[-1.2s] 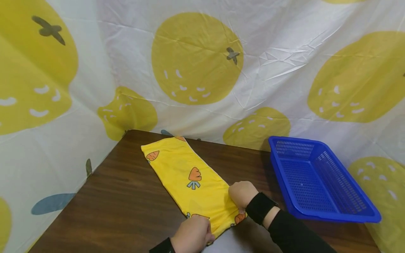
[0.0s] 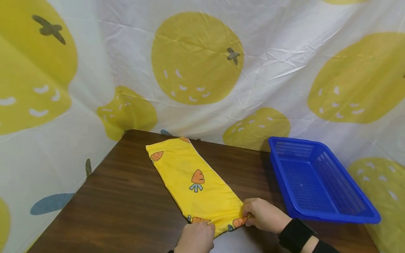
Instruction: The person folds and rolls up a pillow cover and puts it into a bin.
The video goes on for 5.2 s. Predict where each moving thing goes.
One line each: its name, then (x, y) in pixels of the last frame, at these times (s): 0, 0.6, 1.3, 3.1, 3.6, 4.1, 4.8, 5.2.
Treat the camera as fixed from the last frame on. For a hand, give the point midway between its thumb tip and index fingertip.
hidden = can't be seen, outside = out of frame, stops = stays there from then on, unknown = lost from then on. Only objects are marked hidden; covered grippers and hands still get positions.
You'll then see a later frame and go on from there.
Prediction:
yellow carrot-print pillow cover: (196, 184) (195, 185) (198, 187) (199, 187) (199, 188) (202, 188) (202, 187) (207, 190)
left hand: (206, 230) (202, 232) (202, 231) (200, 228) (200, 238) (204, 237) (199, 226) (194, 224)
right hand: (239, 215) (237, 217) (236, 213) (235, 214) (236, 217) (236, 218) (236, 219) (239, 227)

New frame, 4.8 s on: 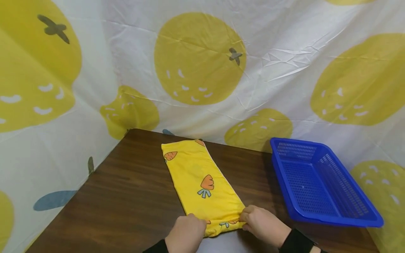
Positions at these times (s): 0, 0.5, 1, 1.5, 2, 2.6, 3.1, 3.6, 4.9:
yellow carrot-print pillow cover: (202, 187) (208, 189) (212, 190) stops
right hand: (236, 219) (239, 227) (239, 223) (237, 217) (237, 218) (237, 220) (241, 227) (237, 226) (238, 215)

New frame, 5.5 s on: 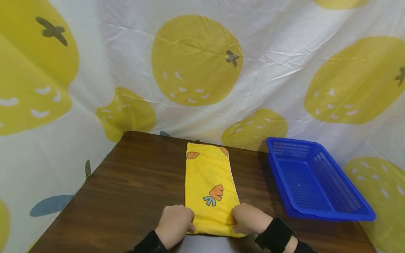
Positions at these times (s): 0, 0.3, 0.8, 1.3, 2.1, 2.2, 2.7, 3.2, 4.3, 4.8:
left hand: (190, 220) (189, 220) (189, 219) (187, 221) (188, 228) (189, 229) (186, 221) (187, 219) stops

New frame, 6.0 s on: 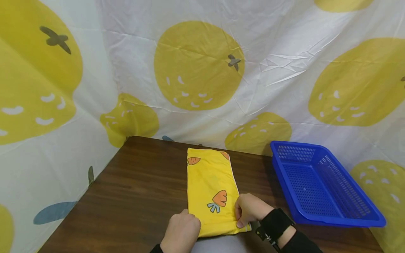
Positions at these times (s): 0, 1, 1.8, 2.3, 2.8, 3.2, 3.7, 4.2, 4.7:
left hand: (191, 223) (191, 223) (190, 216) (190, 214) (190, 212) (192, 210) (194, 215) (193, 219) (194, 219)
right hand: (233, 216) (234, 216) (231, 226) (233, 222) (232, 215) (231, 213) (231, 213) (231, 214) (231, 217)

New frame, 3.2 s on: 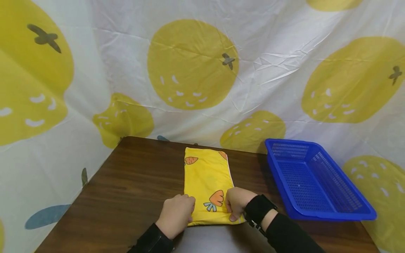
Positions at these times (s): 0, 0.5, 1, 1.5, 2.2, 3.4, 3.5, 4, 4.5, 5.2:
left hand: (189, 209) (191, 214) (190, 219) (190, 218) (191, 212) (190, 206) stops
right hand: (228, 211) (228, 211) (227, 212) (228, 215) (228, 212) (225, 205) (224, 204) (226, 199) stops

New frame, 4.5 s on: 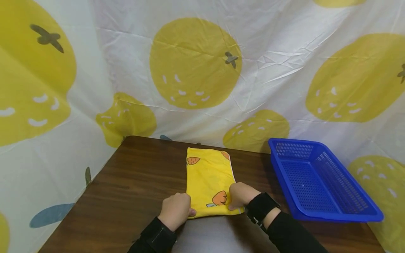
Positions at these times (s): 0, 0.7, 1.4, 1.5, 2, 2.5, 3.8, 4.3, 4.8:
right hand: (228, 200) (227, 200) (226, 203) (226, 204) (229, 209) (229, 207) (229, 212) (228, 212) (230, 207)

